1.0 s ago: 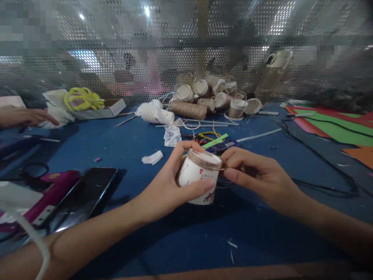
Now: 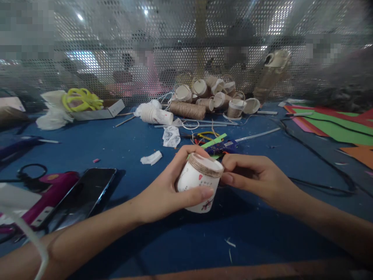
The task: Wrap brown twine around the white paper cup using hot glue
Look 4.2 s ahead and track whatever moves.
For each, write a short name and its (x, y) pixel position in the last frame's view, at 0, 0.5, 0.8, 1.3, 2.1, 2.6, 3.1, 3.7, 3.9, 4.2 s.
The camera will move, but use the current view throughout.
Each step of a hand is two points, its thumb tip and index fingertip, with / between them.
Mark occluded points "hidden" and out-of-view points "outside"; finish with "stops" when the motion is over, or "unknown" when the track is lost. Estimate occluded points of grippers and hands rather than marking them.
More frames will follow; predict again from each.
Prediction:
white paper cup: (200, 182) (201, 181) (201, 184) (201, 184) (200, 186) (202, 181) (207, 190) (203, 185) (202, 183) (200, 178)
blue hot glue gun: (225, 145) (225, 145) (225, 145) (225, 145) (225, 145) (225, 145) (225, 147) (226, 142) (237, 118) (245, 109)
brown twine strand: (217, 174) (217, 174) (215, 174) (216, 174) (216, 172) (218, 180) (223, 204) (220, 196) (220, 193) (216, 183)
left hand: (218, 189)/(207, 162) (218, 188)/(208, 150) (218, 184)/(202, 159) (219, 183)/(203, 163) (217, 179)/(205, 163) (219, 193)/(201, 151) (223, 217)/(214, 172) (222, 205)/(209, 170) (222, 202)/(210, 171) (219, 189)/(204, 162)
right hand: (220, 180)/(228, 187) (216, 179)/(229, 185) (217, 178)/(229, 189) (219, 179)/(234, 190) (218, 177)/(228, 186) (228, 152)/(232, 155) (230, 153)/(238, 158) (232, 146)/(241, 155) (241, 129)/(245, 139) (246, 125)/(249, 130)

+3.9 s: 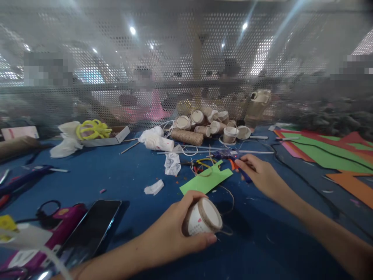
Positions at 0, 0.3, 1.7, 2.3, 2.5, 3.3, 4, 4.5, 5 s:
white paper cup: (202, 219) (201, 214) (191, 209) (193, 206) (193, 203) (190, 198) (190, 200) stops
blue hot glue gun: (230, 156) (233, 155) (258, 210) (262, 219) (262, 219) (259, 213) (259, 214) stops
brown twine strand: (218, 229) (214, 220) (202, 193) (202, 193) (202, 191) stops
left hand: (219, 241)/(209, 205) (216, 228)/(203, 196) (190, 195)/(202, 187) (194, 200)/(199, 186) (192, 199)/(196, 183) (194, 198)/(192, 181) (194, 196)/(194, 182) (196, 195)/(197, 182) (195, 195)/(199, 181)
right hand: (234, 162)/(239, 169) (238, 163)/(242, 164) (237, 203)/(245, 205) (240, 205)/(254, 210) (240, 201)/(255, 208) (241, 198)/(254, 206) (242, 199)/(254, 206) stops

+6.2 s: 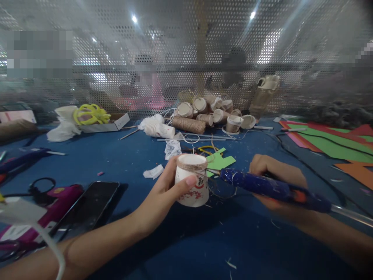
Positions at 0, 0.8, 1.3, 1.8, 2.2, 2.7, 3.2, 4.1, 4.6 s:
white paper cup: (192, 180) (191, 180) (192, 181) (188, 176) (186, 176) (189, 180) (193, 182) (193, 194) (196, 198)
blue hot glue gun: (270, 188) (269, 188) (270, 191) (251, 153) (230, 158) (225, 162) stops
brown twine strand: (202, 168) (202, 168) (202, 170) (200, 166) (198, 166) (201, 171) (206, 181) (210, 183) (212, 187)
left hand: (193, 173)/(196, 159) (192, 173)/(195, 160) (198, 174)/(199, 162) (192, 169)/(194, 157) (189, 172)/(193, 157) (191, 175)/(195, 160) (204, 185)/(195, 157) (205, 186)/(192, 174) (207, 189)/(194, 177)
right hand: (244, 178)/(264, 188) (245, 179)/(262, 187) (245, 182)/(261, 189) (233, 161)/(243, 169) (226, 168)/(227, 175) (225, 169)/(241, 178) (217, 219)/(213, 208) (223, 190)/(225, 199) (219, 193)/(223, 201)

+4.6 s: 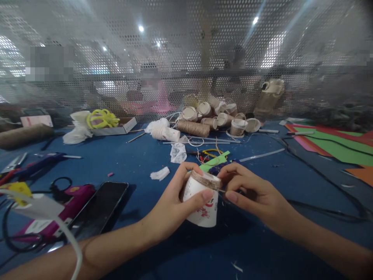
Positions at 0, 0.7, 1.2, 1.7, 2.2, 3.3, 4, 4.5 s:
white paper cup: (202, 198) (203, 200) (204, 200) (202, 199) (203, 200) (206, 205) stops
left hand: (213, 190)/(200, 178) (214, 190)/(202, 178) (214, 191)/(202, 180) (214, 189)/(202, 179) (215, 190)/(201, 179) (215, 193)/(205, 182) (214, 193)/(206, 181) (216, 192)/(208, 184)
right hand: (225, 194)/(228, 203) (224, 197)/(230, 206) (225, 197)/(230, 205) (227, 194)/(229, 201) (226, 191)/(230, 202) (225, 195)/(230, 205) (224, 193)/(231, 203) (224, 196)/(219, 191)

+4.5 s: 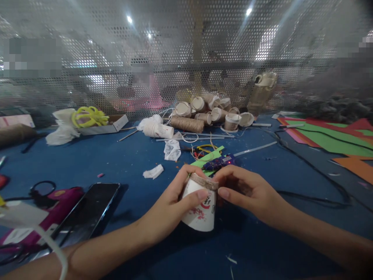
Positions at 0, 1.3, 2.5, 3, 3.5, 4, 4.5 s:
white paper cup: (199, 201) (202, 200) (205, 198) (203, 196) (192, 181) (193, 185) (195, 176)
blue hot glue gun: (222, 163) (222, 163) (221, 160) (236, 135) (265, 149) (269, 178) (266, 163)
brown twine strand: (214, 187) (220, 192) (219, 202) (218, 200) (203, 169) (203, 167) (203, 174)
left hand: (208, 189)/(201, 180) (221, 211)/(207, 173) (221, 219)/(211, 179) (219, 218)/(210, 177) (198, 180)/(200, 161) (191, 176)/(198, 156) (205, 185)/(192, 153)
right hand: (217, 192)/(212, 187) (229, 175)/(224, 178) (227, 162)/(236, 171) (241, 142)/(243, 145) (239, 159)/(245, 164) (244, 179)/(250, 184) (240, 169)/(229, 172)

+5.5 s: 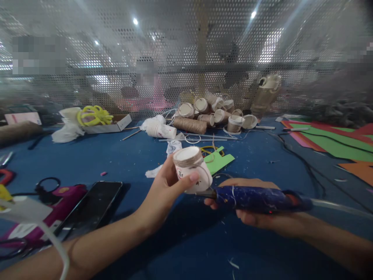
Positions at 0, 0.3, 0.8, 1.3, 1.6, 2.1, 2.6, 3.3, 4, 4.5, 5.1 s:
white paper cup: (192, 170) (193, 174) (195, 184) (194, 183) (194, 181) (192, 179) (192, 178) stops
blue hot glue gun: (259, 199) (273, 176) (277, 182) (274, 186) (272, 189) (272, 185) (272, 188) (269, 197) (268, 196) (267, 189) (269, 186)
brown twine strand: (197, 162) (198, 160) (203, 166) (203, 170) stops
left hand: (198, 171)/(194, 154) (193, 169)/(201, 158) (194, 179)/(204, 169) (202, 182)/(203, 165) (206, 180)/(202, 164) (202, 179)/(199, 164) (203, 179)/(198, 163) (206, 178)/(195, 160) (206, 178)/(192, 159) (203, 177)/(193, 158) (204, 181)/(197, 162)
right hand: (235, 218)/(215, 200) (242, 185)/(242, 190) (243, 183)/(250, 189) (245, 184)/(260, 192) (245, 186)/(260, 193) (246, 182)/(261, 191) (246, 183)/(263, 193) (242, 188)/(260, 196) (244, 189)/(259, 197) (243, 182)/(263, 194) (245, 182)/(264, 193)

